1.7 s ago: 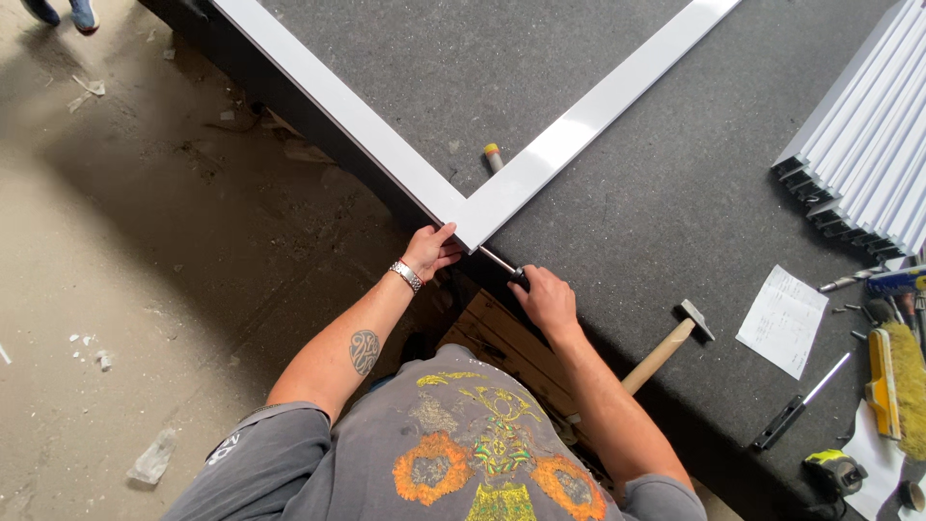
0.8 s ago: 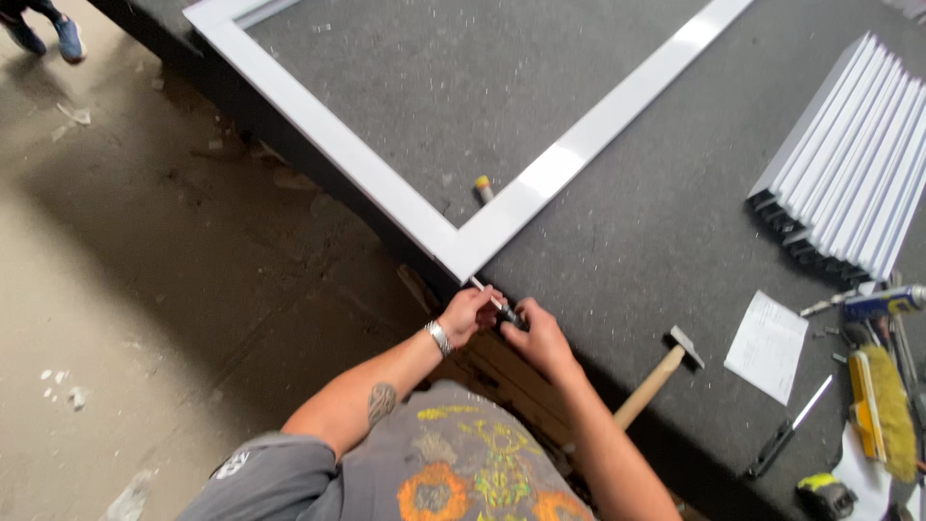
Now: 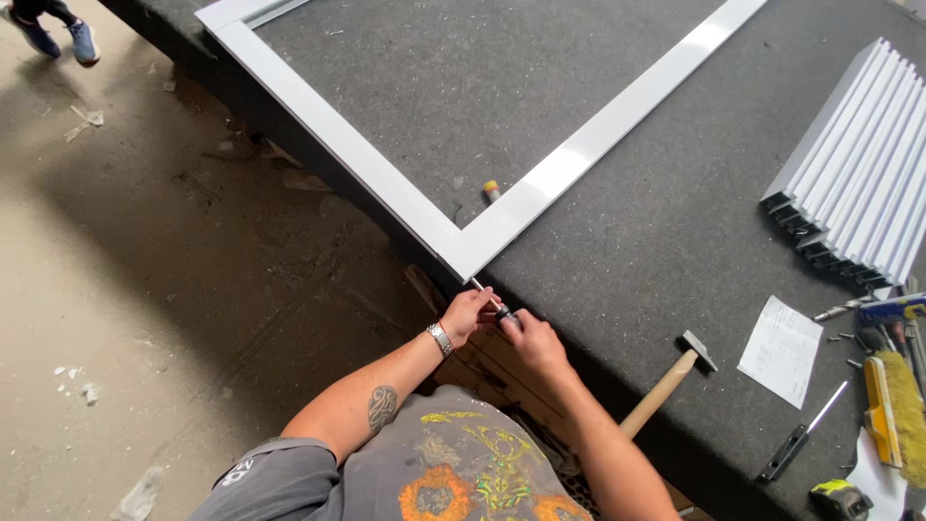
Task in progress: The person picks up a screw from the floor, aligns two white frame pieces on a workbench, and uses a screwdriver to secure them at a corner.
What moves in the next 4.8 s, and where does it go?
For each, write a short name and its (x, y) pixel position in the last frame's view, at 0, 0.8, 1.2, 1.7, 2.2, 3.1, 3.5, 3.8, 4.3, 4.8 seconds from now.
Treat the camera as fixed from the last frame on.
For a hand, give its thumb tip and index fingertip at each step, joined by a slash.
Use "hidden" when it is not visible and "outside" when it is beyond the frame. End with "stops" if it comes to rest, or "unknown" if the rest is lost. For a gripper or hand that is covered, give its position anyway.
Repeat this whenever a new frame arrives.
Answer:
grey tube with yellow cap: (493, 192) (493, 192) (493, 192) (493, 192) (493, 192) (442, 140) stops
left hand: (493, 284)/(501, 297) (422, 217)/(450, 224) (439, 225)/(461, 228) (449, 230)/(453, 237) (460, 258)/(442, 282) (427, 154)/(425, 137) (419, 232)/(420, 245) (446, 241)/(434, 242) stops

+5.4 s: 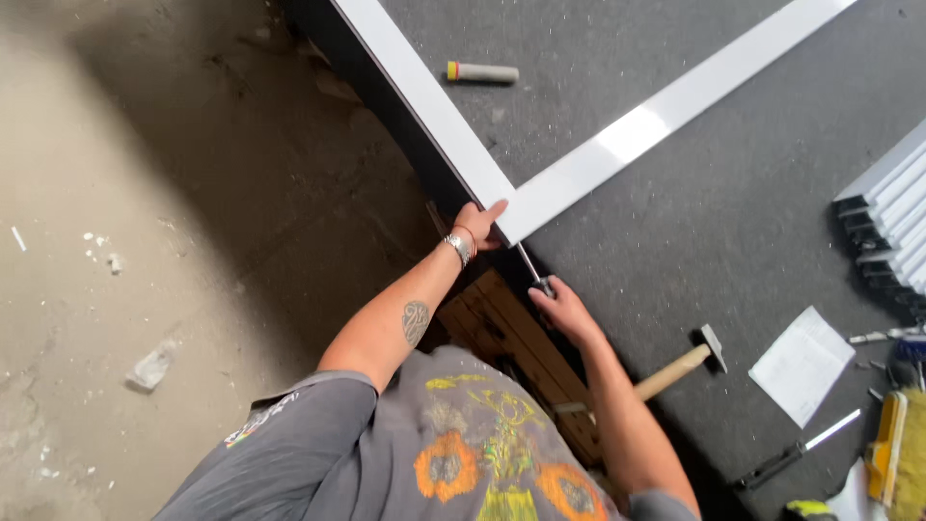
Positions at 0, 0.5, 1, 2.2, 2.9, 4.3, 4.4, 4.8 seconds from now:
black-handled screwdriver: (538, 281) (534, 280) (520, 275) (520, 270) (527, 263) (510, 267) (506, 274) (516, 264)
white rectangular frame: (514, 216) (509, 214) (492, 215) (486, 215) (491, 212) (484, 208) stops
left hand: (512, 206)/(494, 213) (493, 199)/(480, 209) (479, 195)/(467, 205) (392, 138)/(402, 145) (473, 188)/(469, 200) stops
right hand: (529, 294)/(542, 299) (540, 271)/(533, 298) (520, 274)/(521, 290) (515, 284)/(534, 281) (523, 281)/(539, 260) (509, 269)/(519, 281) (515, 260)/(508, 287) (509, 272)/(523, 269)

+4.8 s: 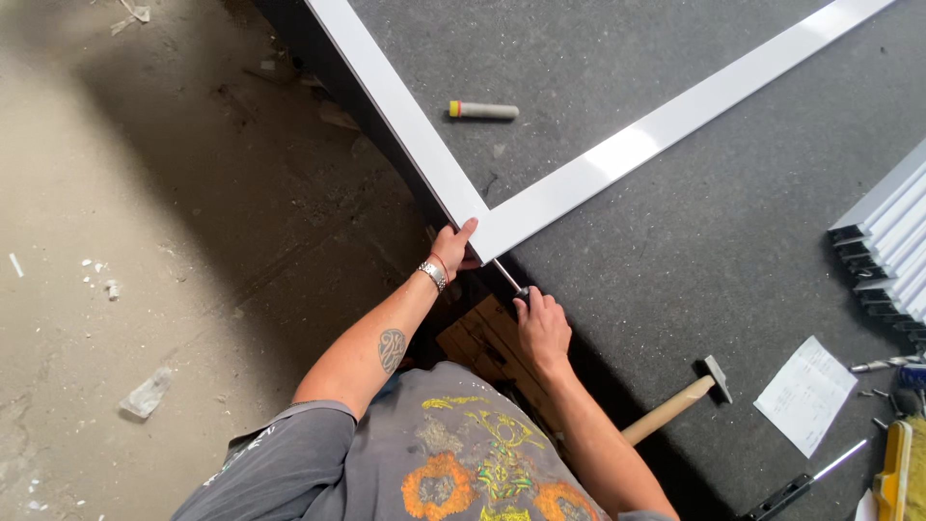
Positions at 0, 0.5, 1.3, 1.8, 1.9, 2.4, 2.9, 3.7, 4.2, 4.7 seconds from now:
left hand: (476, 216)/(470, 227) (475, 218)/(469, 227) (472, 211)/(461, 219) (469, 215)/(460, 222) (469, 216)/(460, 225) (477, 215)/(470, 227) (475, 217)/(467, 232) (456, 230)/(450, 228) (441, 223)/(439, 217) (466, 189)/(456, 205)
right hand: (513, 299)/(527, 296) (504, 305)/(521, 300) (508, 295)/(529, 299) (507, 304)/(526, 299) (511, 301)/(531, 291) (500, 300)/(515, 303) (514, 285)/(510, 307) (512, 293)/(514, 303) (510, 305)/(528, 287) (518, 294)/(517, 308)

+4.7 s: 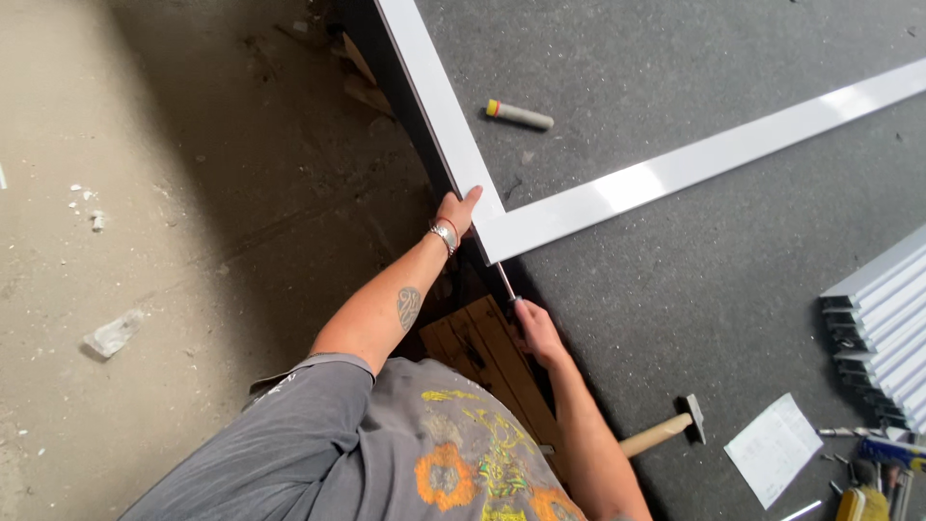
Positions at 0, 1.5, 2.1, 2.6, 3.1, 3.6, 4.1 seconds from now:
left hand: (485, 186)/(470, 200) (479, 258)/(479, 239) (481, 257)/(478, 239) (483, 257)/(478, 240) (463, 213)/(464, 221) (487, 204)/(479, 215) (488, 210)/(478, 221)

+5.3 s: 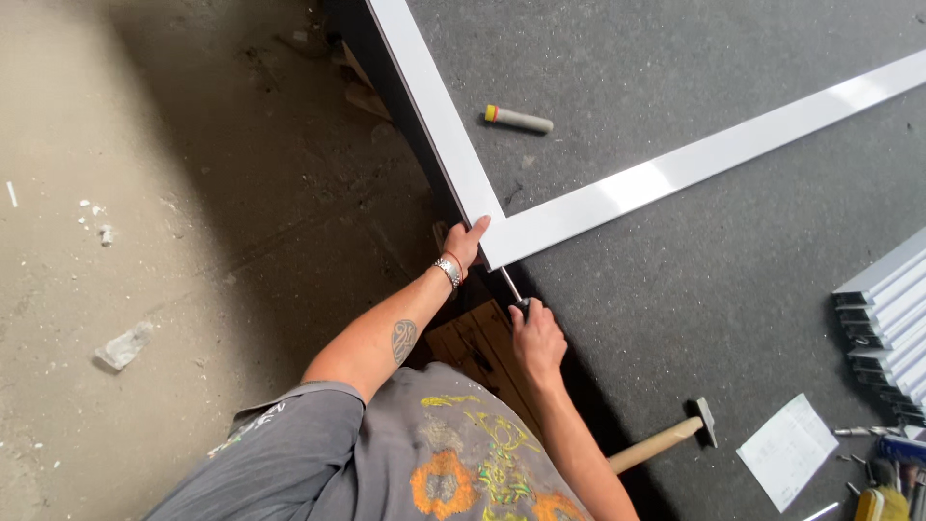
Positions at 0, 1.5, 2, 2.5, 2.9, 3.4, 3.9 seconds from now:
black-handled screwdriver: (521, 301) (517, 299) (514, 295) (514, 297) (515, 297) (541, 335) (630, 305)
left hand: (493, 211)/(483, 223) (489, 212)/(480, 224) (492, 212)/(482, 222) (489, 210)/(480, 223) (489, 208)/(480, 221) (434, 255)/(432, 265) (422, 297)/(417, 294)
right hand: (510, 304)/(527, 309) (512, 300)/(525, 307) (509, 301)/(513, 308) (515, 294)/(518, 311) (515, 293)/(508, 313) (546, 346)/(539, 353) (604, 316)/(635, 309)

